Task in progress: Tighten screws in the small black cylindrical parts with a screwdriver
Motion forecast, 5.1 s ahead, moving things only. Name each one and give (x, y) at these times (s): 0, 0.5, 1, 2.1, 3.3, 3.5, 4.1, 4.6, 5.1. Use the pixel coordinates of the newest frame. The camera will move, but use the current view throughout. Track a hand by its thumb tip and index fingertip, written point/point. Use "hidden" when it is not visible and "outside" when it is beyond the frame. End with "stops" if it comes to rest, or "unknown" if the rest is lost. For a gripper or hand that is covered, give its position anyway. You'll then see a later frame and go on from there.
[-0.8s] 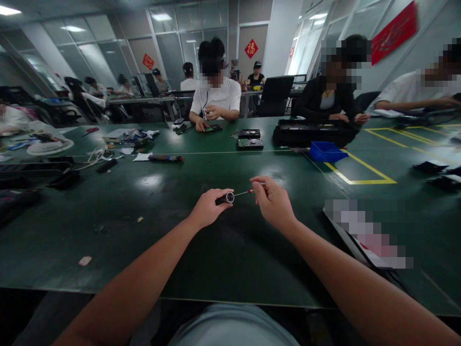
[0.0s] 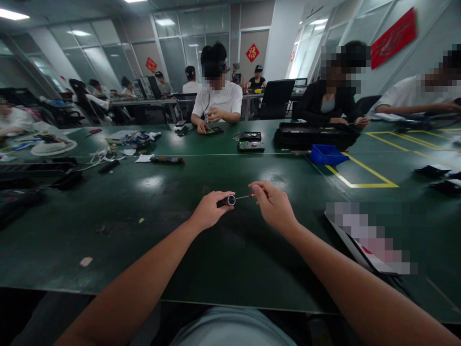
right hand: (254, 187)/(248, 187) (254, 189)/(252, 183) (257, 182)/(253, 187) (252, 185)/(254, 191) (256, 186)/(249, 190) (255, 187)/(253, 183) (265, 177)/(261, 184) (262, 181)/(257, 185) (260, 184)/(256, 188)

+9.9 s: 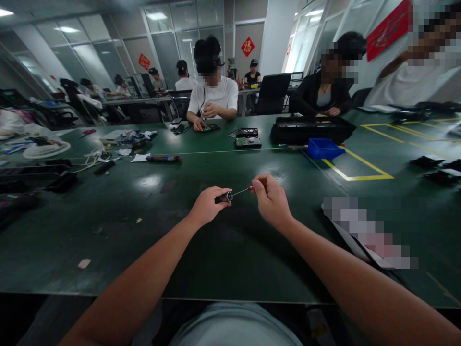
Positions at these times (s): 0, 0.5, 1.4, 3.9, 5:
black cylindrical part with silver ring: (224, 197) (216, 184) (225, 201) hidden hidden
left hand: (230, 203)/(233, 190) (223, 188)/(222, 179) (230, 204)/(230, 201) unknown

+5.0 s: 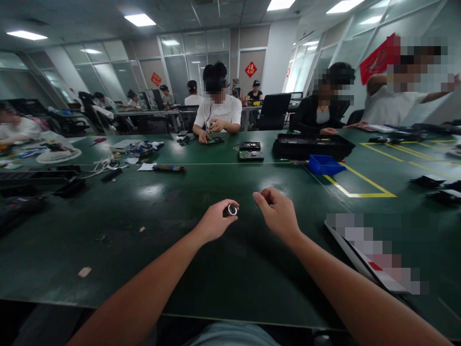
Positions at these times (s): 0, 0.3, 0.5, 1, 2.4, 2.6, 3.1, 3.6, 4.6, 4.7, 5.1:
left hand: (236, 218)/(239, 207) (231, 215)/(233, 199) stops
right hand: (255, 193)/(259, 203) (259, 192)/(258, 192) (254, 196)/(252, 196) (255, 195)/(254, 195) (256, 195)/(249, 196) (254, 199)/(250, 191) (254, 198)/(252, 190) (254, 196)/(251, 196) (258, 192)/(255, 196) (256, 193)/(254, 197) (252, 199)/(250, 200)

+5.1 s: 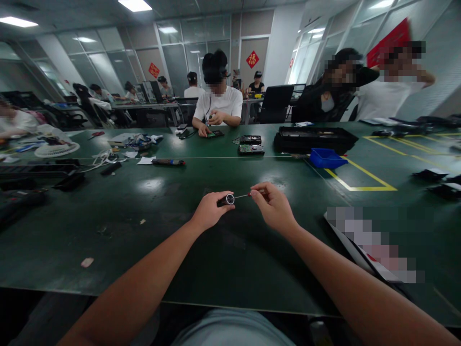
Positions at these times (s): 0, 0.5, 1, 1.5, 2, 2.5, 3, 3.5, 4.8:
small red-handled screwdriver: (249, 195) (249, 195) (248, 193) (254, 192) (250, 195) (253, 192) (251, 195) (253, 195) (261, 195)
black cylindrical part with silver ring: (226, 200) (226, 200) (226, 200) (228, 199) (228, 200) (227, 200) (228, 202) (226, 197) (243, 211)
left hand: (234, 207)/(234, 193) (233, 206)/(233, 194) (233, 206)/(234, 194) (235, 205)/(235, 193) (234, 207)/(235, 194) (235, 207)/(234, 195) (235, 210)/(235, 199) (233, 203)/(232, 193) (248, 217)/(247, 214)
right hand: (252, 191)/(250, 192) (254, 191)/(248, 189) (254, 189)/(252, 188) (263, 180)/(260, 187) (256, 187)/(253, 191) (260, 187)/(256, 190) (256, 190)/(254, 192) (256, 188)/(255, 192) (253, 189)/(264, 202)

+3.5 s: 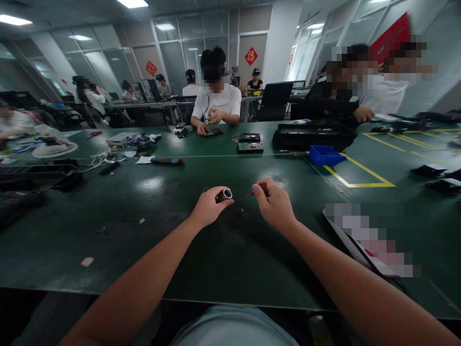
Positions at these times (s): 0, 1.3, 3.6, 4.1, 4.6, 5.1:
black cylindrical part with silver ring: (224, 195) (241, 209) hidden hidden hidden hidden
black cylindrical part with silver ring: hidden hidden hidden hidden (80, 201) (189, 191)
left hand: (232, 201)/(230, 191) (246, 214)/(245, 212) unknown
right hand: (254, 186)/(253, 190) (251, 187)/(262, 199) (247, 190)/(257, 201) (247, 191)/(256, 201) (249, 190)/(251, 190) (248, 188)/(253, 191)

